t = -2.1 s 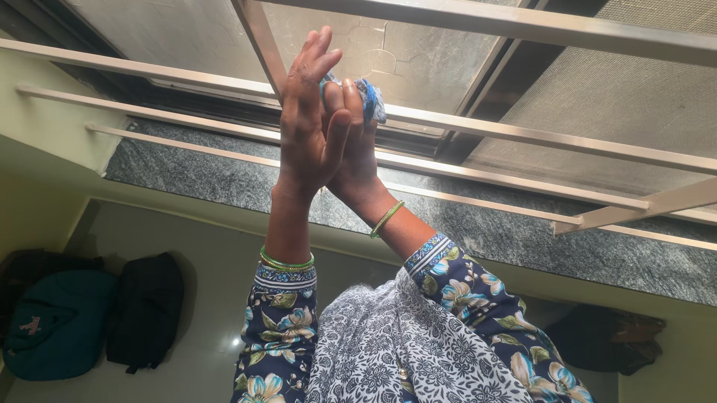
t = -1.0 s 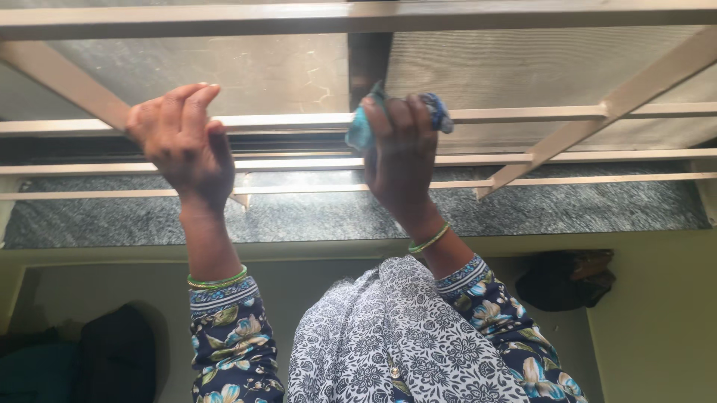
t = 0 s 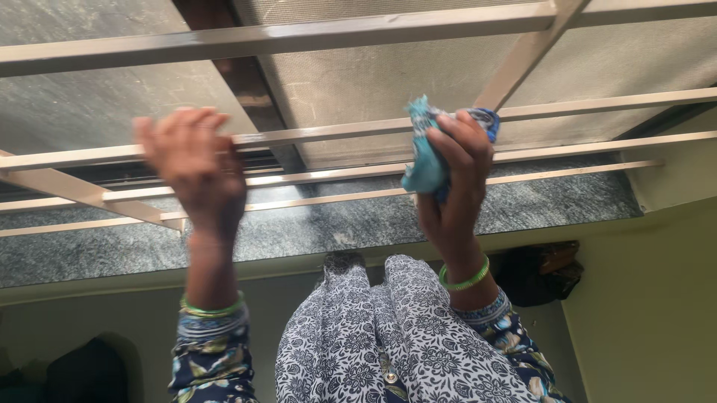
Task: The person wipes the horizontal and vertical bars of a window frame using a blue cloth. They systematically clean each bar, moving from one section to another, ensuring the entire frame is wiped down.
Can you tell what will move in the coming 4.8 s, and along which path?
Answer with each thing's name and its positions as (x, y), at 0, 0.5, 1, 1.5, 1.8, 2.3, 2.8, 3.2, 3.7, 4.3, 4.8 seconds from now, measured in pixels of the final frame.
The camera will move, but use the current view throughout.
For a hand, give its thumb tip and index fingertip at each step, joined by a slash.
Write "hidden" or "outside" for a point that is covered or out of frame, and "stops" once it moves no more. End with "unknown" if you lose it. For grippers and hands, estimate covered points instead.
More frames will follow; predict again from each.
blue patterned cloth: (439, 146) (568, 114) (601, 110) (618, 120) (629, 120) (661, 116) outside outside outside outside (655, 111)
left hand: (227, 134)/(225, 126) (554, 135)/(519, 63) (570, 96)/(551, 53) (560, 97)/(551, 56) (560, 99)/(549, 55) (530, 93)/(529, 46) (482, 82)/(474, 56) (460, 82)/(452, 58) (454, 87)/(444, 65) (481, 75)/(468, 50) (476, 87)/(470, 59)
right hand: (418, 167)/(431, 138) (520, 132)/(542, 98) (509, 130)/(541, 98) (557, 123)/(588, 100) (573, 119)/(603, 97) (603, 124)/(636, 92) (687, 112)/outside outside outside outside (607, 120)/(638, 90)

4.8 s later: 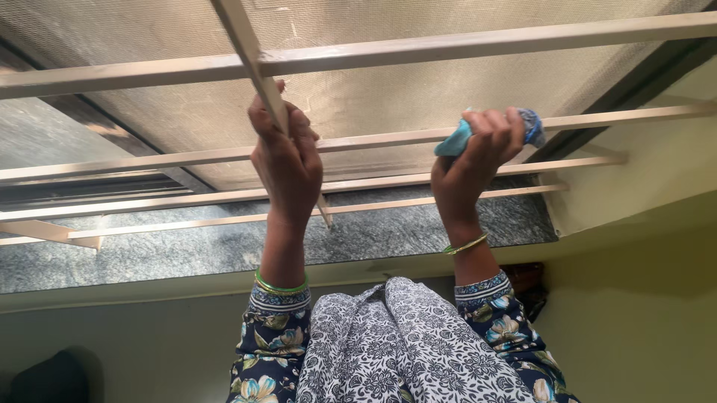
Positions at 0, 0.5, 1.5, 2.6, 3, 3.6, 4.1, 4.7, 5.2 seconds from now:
blue patterned cloth: (488, 132) (390, 137) (402, 135) (679, 132) (713, 124) (582, 118) (406, 143) (371, 132) (369, 57)
left hand: (293, 113)/(279, 87) (333, 119)/(298, 85) (330, 114)/(310, 83) (319, 107)/(310, 100) (317, 111)/(307, 102) (320, 111)/(312, 100) (339, 121)/(311, 95) (341, 144)/(295, 87) (353, 136)/(307, 92)
right hand: (456, 140)/(466, 112) (358, 156)/(359, 122) (372, 146)/(366, 124) (632, 131)/(656, 115) (678, 139)/(699, 110) (531, 135)/(557, 101) (375, 163)/(375, 130) (355, 165)/(338, 134) (312, 90)/(313, 36)

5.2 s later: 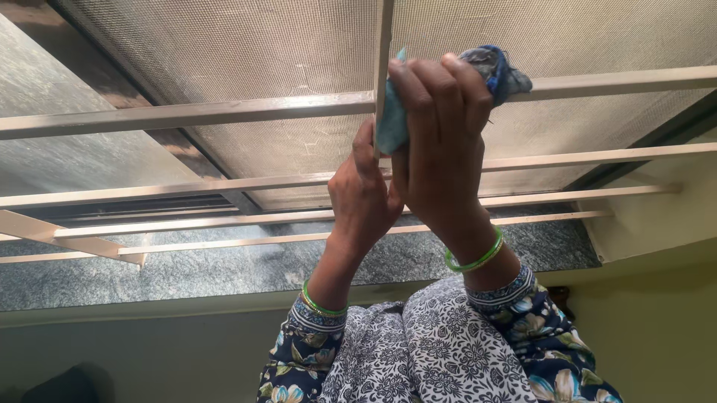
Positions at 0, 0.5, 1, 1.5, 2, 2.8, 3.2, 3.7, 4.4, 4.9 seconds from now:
blue patterned cloth: (448, 92) (480, 95) (610, 91) outside outside outside (616, 84) (443, 100) (397, 197) (361, 180)
left hand: (402, 162)/(367, 119) (393, 153)/(363, 120) (374, 142)/(352, 121) (364, 135)/(343, 118) (383, 143)/(360, 128) (400, 150)/(375, 132) (413, 154)/(384, 127) (413, 176)/(367, 127) (352, 230)/(318, 162) (334, 183)/(312, 166)
right hand: (386, 118)/(399, 71) (419, 100)/(423, 71) (535, 77)/(556, 57) outside outside outside (550, 86)/(569, 60) (376, 129)/(394, 84) (427, 208)/(420, 145) (450, 180)/(446, 150)

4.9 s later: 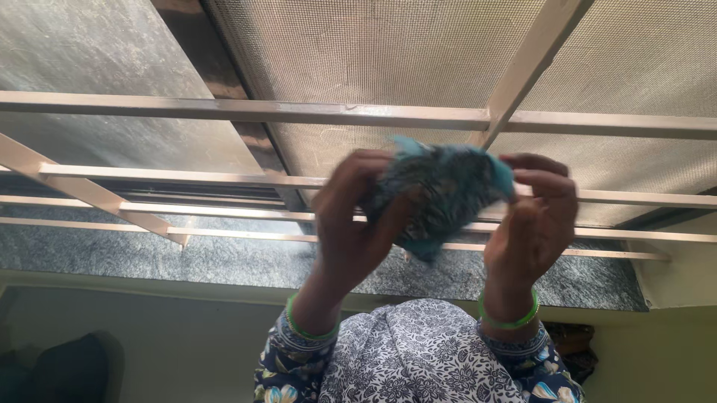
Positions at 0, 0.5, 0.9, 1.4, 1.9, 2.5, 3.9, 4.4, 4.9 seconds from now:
blue patterned cloth: (437, 193) (477, 120) (459, 115) (434, 105) (368, 96) (291, 110) (36, 100) outside outside
left hand: (411, 191)/(396, 172) (486, 131)/(472, 115) (476, 142)/(495, 81) (469, 119)/(475, 80) (402, 98)/(391, 82) (322, 110)/(312, 99) (86, 100)/(52, 75) (13, 93)/outside (11, 91)/outside
right hand: (528, 207)/(524, 177) (490, 158)/(506, 145) (457, 157)/(487, 158) (465, 151)/(484, 178) (476, 153)/(473, 155) (488, 167)/(477, 169) unknown

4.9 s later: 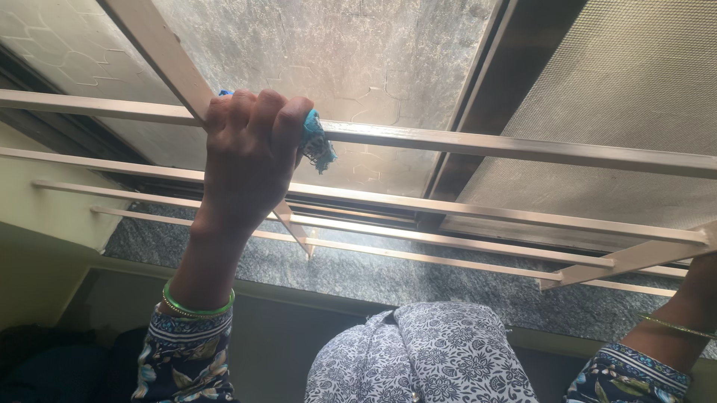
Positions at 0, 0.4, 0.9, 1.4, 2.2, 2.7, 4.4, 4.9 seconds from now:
blue patterned cloth: (286, 128) (308, 122) (459, 134) (635, 157) outside hidden hidden hidden
left hand: (303, 121)/(300, 108) (340, 126)/(342, 101) (501, 146)/(506, 115) (663, 165)/(683, 147) outside unknown
right hand: outside/(708, 220) outside outside outside outside outside outside/(702, 228) unknown

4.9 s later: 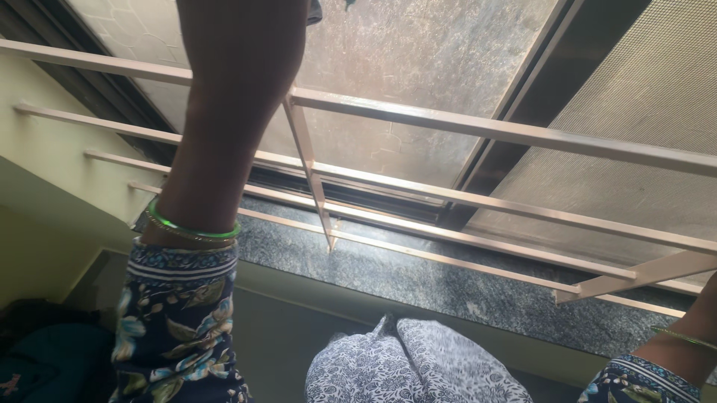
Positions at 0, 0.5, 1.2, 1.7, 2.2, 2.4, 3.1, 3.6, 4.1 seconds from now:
blue patterned cloth: hidden (346, 168) (430, 239) (463, 257) (416, 241) (400, 233) (356, 183) (354, 187) (376, 189)

